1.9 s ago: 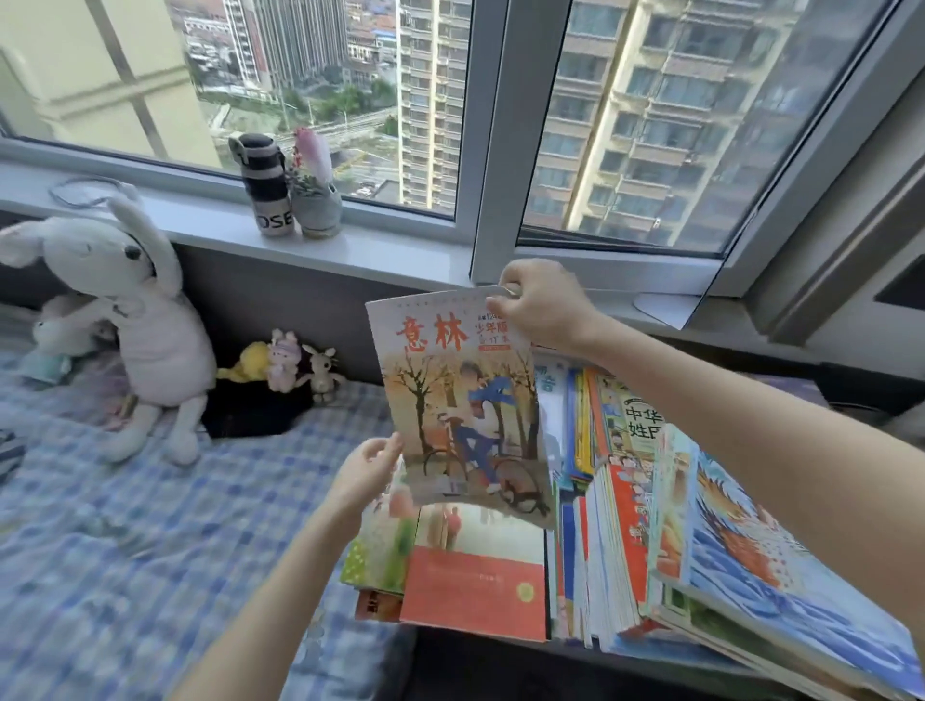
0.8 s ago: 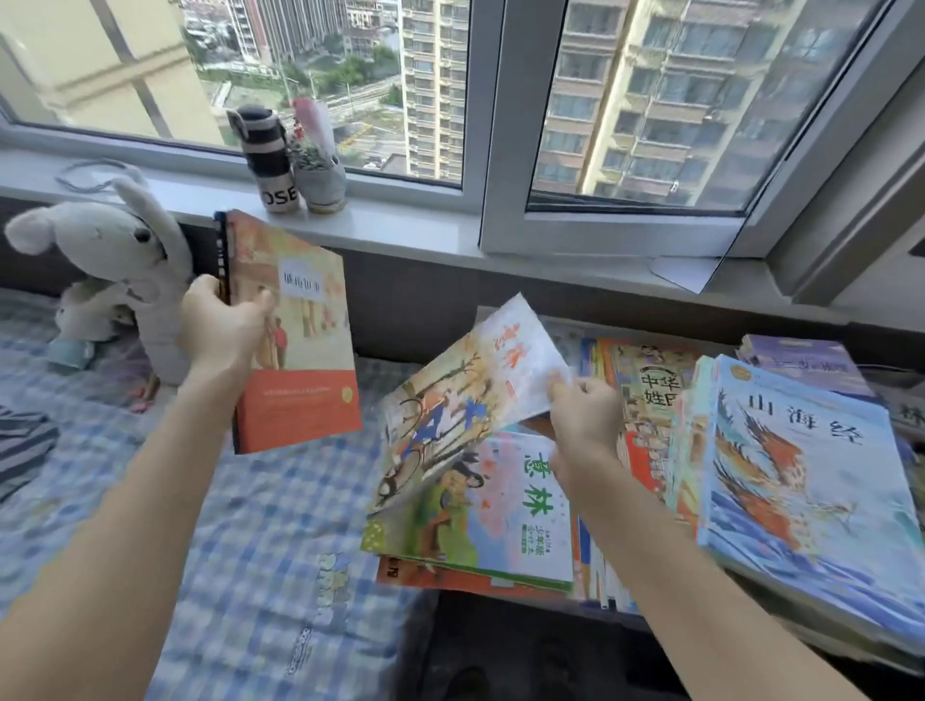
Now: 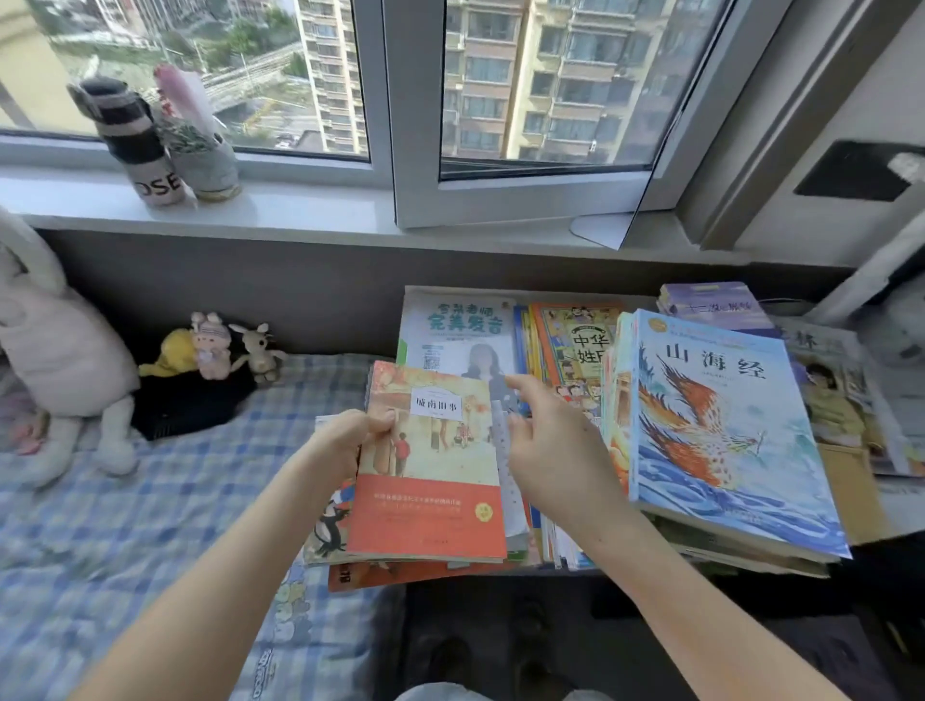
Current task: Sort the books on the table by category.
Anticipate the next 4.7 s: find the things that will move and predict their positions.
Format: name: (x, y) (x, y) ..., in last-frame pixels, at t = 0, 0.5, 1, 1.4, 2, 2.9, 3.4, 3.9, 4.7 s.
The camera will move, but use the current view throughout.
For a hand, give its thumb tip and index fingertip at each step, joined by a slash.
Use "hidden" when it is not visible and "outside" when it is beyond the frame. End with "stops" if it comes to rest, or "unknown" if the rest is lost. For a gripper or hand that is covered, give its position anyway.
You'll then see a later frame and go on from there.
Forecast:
orange and cream book with black book: (429, 465) (409, 474) (409, 474) (409, 474) (409, 474) (409, 474) (441, 489) (328, 434) (249, 321)
magazine with girl and cat cover: (827, 390) (827, 390) (827, 390) (809, 386) (861, 342) (710, 134) (507, 163) (436, 272) (374, 477)
left hand: (393, 422)/(398, 433) (452, 320)/(431, 314) (729, 231)/(714, 222) (753, 243)/(742, 233) (726, 236)/(718, 233) (442, 332)/(428, 334) (441, 457)/(396, 466) (293, 390)/(267, 406) (189, 291)/(142, 301)
right hand: (514, 410)/(499, 363) (829, 256)/(802, 232) (874, 360)/(873, 387) (814, 405)/(858, 440) (924, 359)/(912, 364) (758, 151)/(800, 166) (580, 172)/(615, 187) (504, 256)/(536, 268) (376, 536)/(364, 562)

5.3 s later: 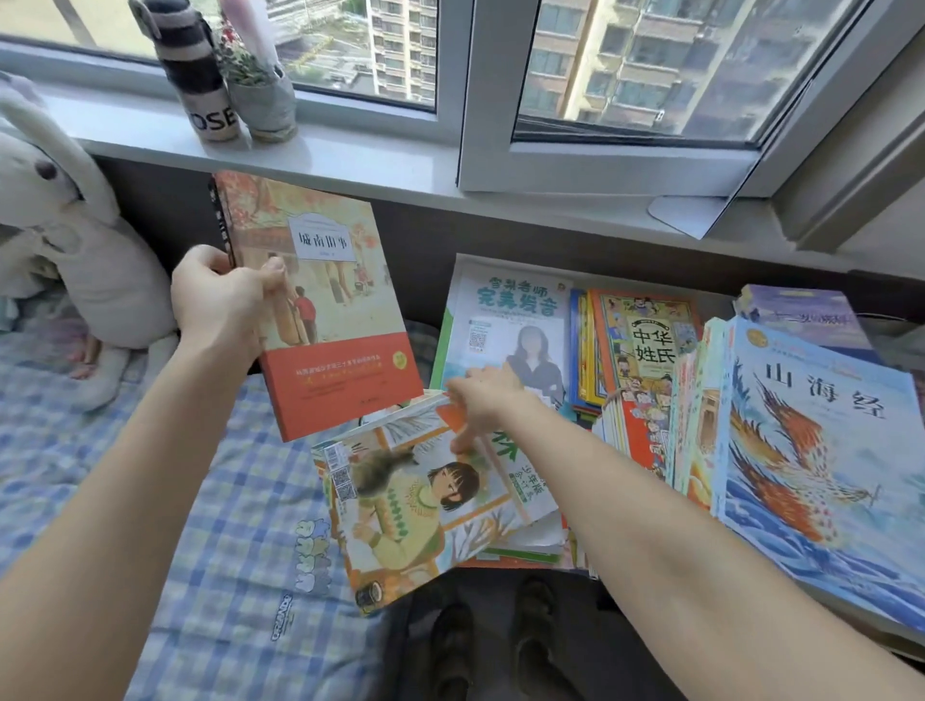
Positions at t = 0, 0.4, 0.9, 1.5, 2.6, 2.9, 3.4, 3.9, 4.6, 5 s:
orange and cream book with black book: (321, 304) (343, 292) (444, 302) (479, 422) (489, 420) stops
magazine with girl and cat cover: (434, 491) (451, 459) (535, 457) stops
white and orange phonics book: outside outside outside outside outside (902, 423) (913, 431) outside (702, 232) (514, 232)
left hand: (285, 259)/(243, 267) (302, 244)/(271, 247) (404, 231)/(410, 233) (452, 376)/(459, 394) (852, 237)/(836, 231) (790, 241)/(799, 239) (761, 260)/(777, 260) (823, 234)/(827, 236) (503, 265)/(511, 268) (469, 255)/(467, 263)
right hand: (443, 446)/(458, 399) (483, 408)/(517, 367) (503, 267)/(509, 296) (548, 417)/(551, 409) outside outside outside outside (751, 168)/(767, 174) (581, 220)/(599, 225)

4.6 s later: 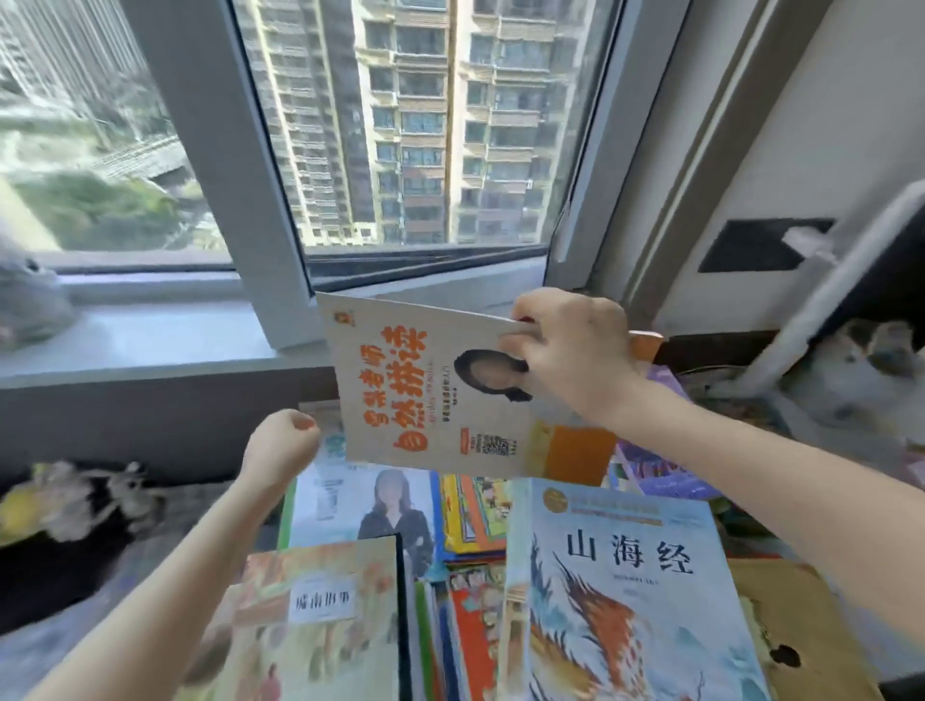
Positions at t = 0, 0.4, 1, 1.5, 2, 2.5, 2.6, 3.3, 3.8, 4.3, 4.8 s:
white and orange phonics book: (477, 393) (318, 400) (355, 473) (362, 467) stops
teal and green history picture books: (766, 449) (766, 449) (766, 449) (766, 449) (766, 449) (758, 454) (762, 453) outside (691, 303) (525, 328) (518, 441)
left hand: (313, 439)/(324, 440) (282, 429)/(287, 433) (286, 446)/(292, 441) (345, 415)/(344, 399) (642, 354)/(648, 347) (635, 384)/(650, 378) (635, 384)/(650, 381) (632, 356)/(638, 356) (608, 316)/(614, 322) (471, 327)/(473, 331) (477, 430)/(471, 424)
right hand: (501, 327)/(520, 327) (376, 382)/(394, 386) (437, 464)/(435, 466) (476, 368)/(477, 378) (811, 448)/(823, 461) (810, 499)/(804, 513) (807, 494)/(806, 504) outside (800, 320)/(784, 317) (617, 356)/(614, 340) (561, 422)/(563, 398)

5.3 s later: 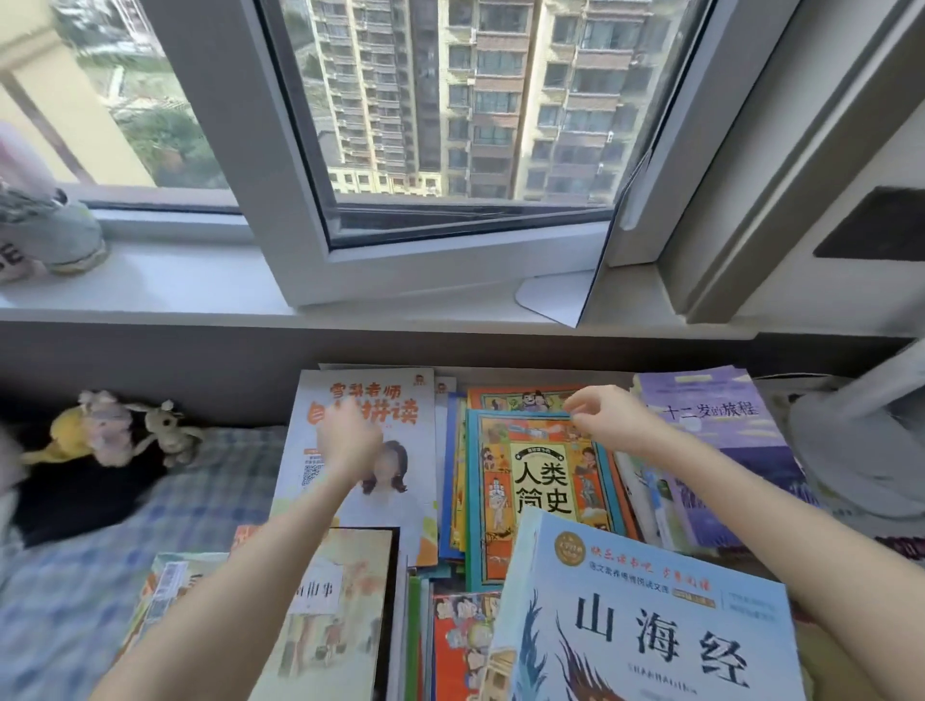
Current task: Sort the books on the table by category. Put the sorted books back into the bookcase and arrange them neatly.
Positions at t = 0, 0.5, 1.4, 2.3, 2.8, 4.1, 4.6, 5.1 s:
white and orange phonics book: (364, 463) (360, 455) (341, 447) (42, 463) outside outside hidden hidden
left hand: (363, 425)/(353, 406) (324, 447)/(301, 458) (322, 432)/(308, 429) (61, 430)/(28, 424) outside outside unknown
right hand: (576, 413)/(563, 402) (529, 403)/(513, 407) (517, 367)/(506, 368) (332, 376)/(329, 367) (55, 396)/(156, 380) (222, 657)/(267, 561) unknown

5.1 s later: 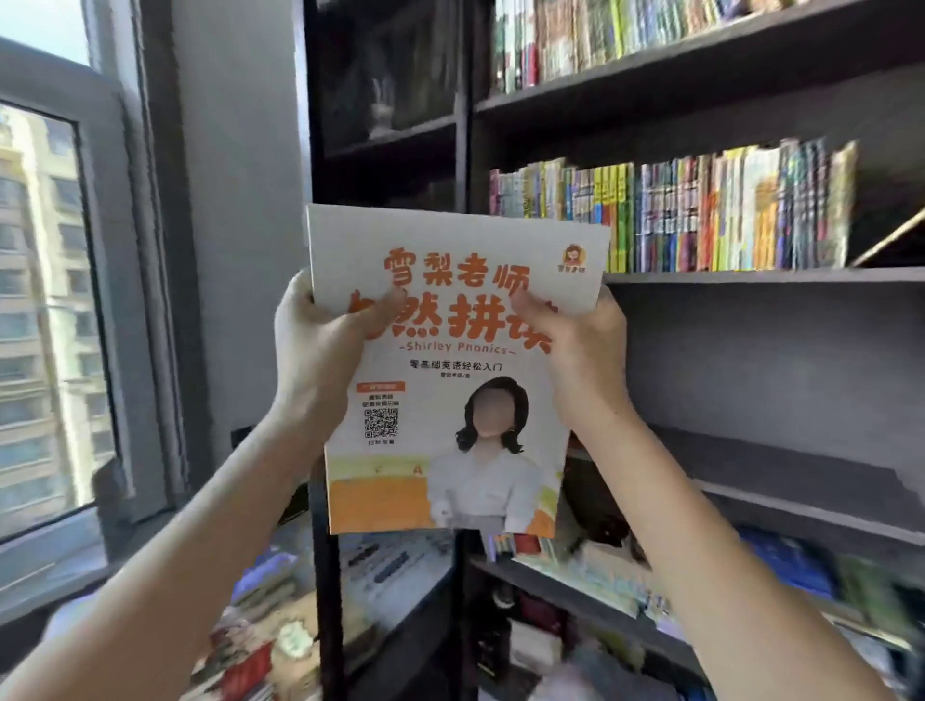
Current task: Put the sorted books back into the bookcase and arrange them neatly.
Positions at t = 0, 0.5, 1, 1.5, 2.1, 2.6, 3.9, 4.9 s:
white and orange phonics book: (451, 373) (548, 390) (551, 370) (545, 367) (521, 357) (505, 356) stops
workbook stack with teal-lettered cover: hidden hidden hidden hidden (499, 359) (481, 352) stops
left hand: (402, 302)/(360, 284) (523, 351)/(497, 344) (535, 339)/(517, 337) (525, 384)/(516, 373) (516, 367)/(504, 371) (501, 366)/(491, 366) (493, 383)/(485, 381) (476, 381)/(466, 381)
right hand: (513, 295)/(528, 272) (583, 346)/(598, 331) (577, 338)/(585, 331) (507, 427)/(540, 387) (493, 402)/(518, 371) (486, 411)/(504, 369) (488, 417)/(505, 379) (495, 383)/(493, 381)

